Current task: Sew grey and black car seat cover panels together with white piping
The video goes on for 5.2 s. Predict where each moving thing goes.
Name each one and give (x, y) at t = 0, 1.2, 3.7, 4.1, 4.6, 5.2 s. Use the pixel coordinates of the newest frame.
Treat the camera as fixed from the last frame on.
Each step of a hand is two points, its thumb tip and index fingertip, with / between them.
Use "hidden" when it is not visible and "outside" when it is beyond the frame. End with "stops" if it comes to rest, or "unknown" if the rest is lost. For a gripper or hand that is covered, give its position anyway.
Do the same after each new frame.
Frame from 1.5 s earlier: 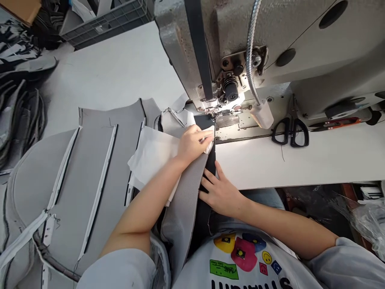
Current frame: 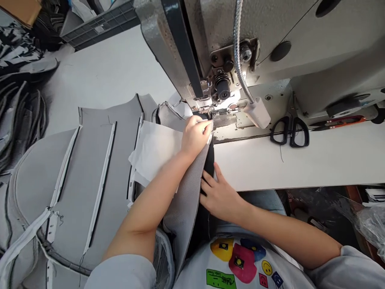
grey seat cover with white piping: (103, 191) (113, 184) hidden (103, 156) (116, 152) (115, 145)
black fabric panel: (203, 205) (207, 203) (168, 226) (166, 235) (174, 229) (180, 212)
left hand: (208, 124)/(211, 125) (207, 146)/(210, 121) unknown
right hand: (199, 199)/(195, 194) (209, 198)/(202, 195) (193, 227)/(180, 218) (195, 221)/(184, 214) (197, 213)/(188, 209) (205, 194)/(192, 190)

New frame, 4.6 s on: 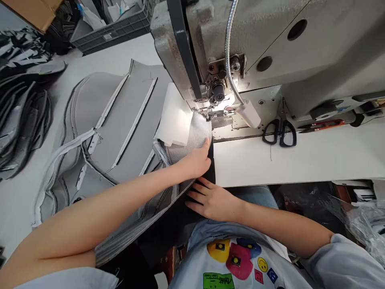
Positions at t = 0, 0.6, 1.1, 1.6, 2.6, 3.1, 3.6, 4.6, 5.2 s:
grey seat cover with white piping: (120, 146) (120, 140) (122, 137) (121, 133) (124, 130) (123, 134) (126, 134) (129, 127) (131, 125)
black fabric panel: (171, 221) (177, 204) (172, 207) (163, 206) (169, 201) (186, 193) (174, 210) (192, 194) (194, 188)
left hand: (205, 159)/(205, 137) (205, 141)/(207, 123) (201, 154)/(207, 135) (203, 150)/(205, 128) (205, 143)/(208, 123) (191, 154)/(200, 135) (202, 154)/(206, 135) (204, 141)/(207, 123) (201, 144)/(206, 127)
right hand: (194, 207)/(185, 203) (201, 189)/(189, 185) (201, 204)/(184, 193) (195, 192)/(182, 192) (187, 187)/(173, 183) (213, 202)/(195, 192) (185, 204)/(177, 201) (202, 190)/(188, 184) (204, 175)/(194, 171)

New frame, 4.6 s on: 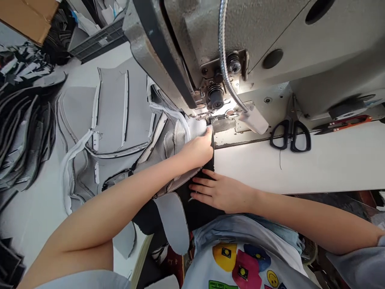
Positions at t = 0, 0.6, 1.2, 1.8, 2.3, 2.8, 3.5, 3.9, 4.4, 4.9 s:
grey seat cover with white piping: (123, 140) (125, 138) (127, 139) (122, 133) (126, 128) (125, 128) (123, 129) (123, 127) (123, 141) (122, 139)
black fabric panel: (196, 207) (197, 201) (203, 201) (207, 193) (212, 190) (206, 191) (208, 184) (194, 193) (203, 205) (203, 196)
left hand: (205, 148)/(208, 127) (203, 152)/(208, 131) (193, 158)/(205, 142) (196, 147)/(207, 132) (200, 141)/(210, 134) (194, 144)/(206, 134) (204, 133)/(210, 129) (190, 153)/(191, 129) (203, 153)/(210, 134) (205, 143)/(208, 131)
right hand: (206, 202)/(191, 196) (208, 186)/(197, 181) (214, 186)/(202, 181) (222, 165)/(206, 161) (219, 163)/(207, 161) (226, 179)/(206, 176) (214, 163)/(205, 160) (215, 186)/(192, 184) (209, 186)/(192, 188) (208, 172)/(193, 173)

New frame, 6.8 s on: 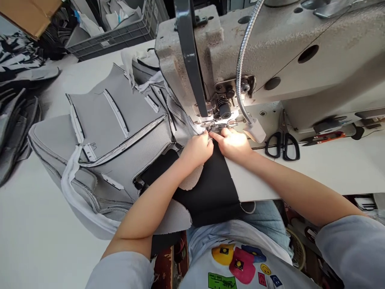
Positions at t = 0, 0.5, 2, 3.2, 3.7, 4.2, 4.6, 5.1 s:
grey seat cover with white piping: (117, 144) (120, 143) (119, 145) (114, 142) (120, 137) (118, 141) (121, 139) (126, 135)
black fabric panel: (208, 186) (204, 192) (200, 184) (203, 183) stops
left hand: (209, 142)/(207, 132) (204, 149)/(207, 138) (208, 148)/(210, 136) (209, 147)/(209, 140) (206, 146)/(206, 134) (205, 139)/(205, 129) (209, 146)/(211, 141) (211, 143)/(210, 138)
right hand: (219, 139)/(211, 133) (216, 188)/(202, 184) (223, 147)/(217, 145) (220, 142)/(211, 133) (216, 141)/(211, 134) (220, 146)/(215, 139) (221, 181)/(207, 171) (218, 181)/(204, 173)

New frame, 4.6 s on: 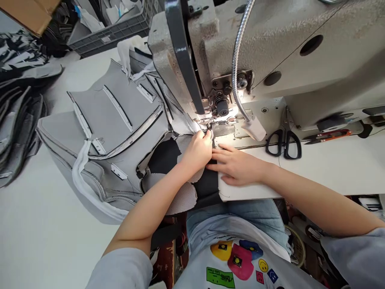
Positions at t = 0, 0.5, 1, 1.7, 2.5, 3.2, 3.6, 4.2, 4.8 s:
grey seat cover with white piping: (119, 136) (124, 132) (124, 128) (124, 122) (111, 115) (117, 115) (116, 115) (112, 110) (143, 61)
black fabric panel: (203, 181) (203, 181) (196, 185) (190, 182) (190, 178) (188, 180) (187, 178) (188, 175) (178, 148)
right hand: (219, 178)/(206, 168) (216, 179)/(203, 171) (211, 174)/(201, 170) (207, 181)/(195, 174) (211, 175)/(200, 170) (210, 171)/(202, 165) (210, 170)/(201, 164) (212, 158)/(200, 150) (212, 136)/(210, 135)

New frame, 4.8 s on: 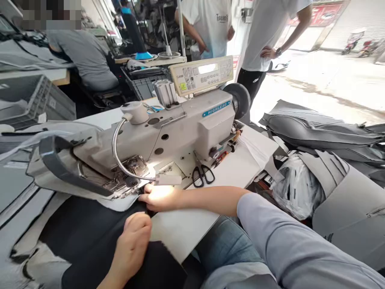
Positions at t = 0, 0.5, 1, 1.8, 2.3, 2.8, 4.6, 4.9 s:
grey seat cover with white piping: (21, 181) hidden hidden outside outside outside hidden hidden
black fabric panel: (99, 245) (95, 274) outside (136, 257) (135, 258) (133, 260) hidden (149, 268)

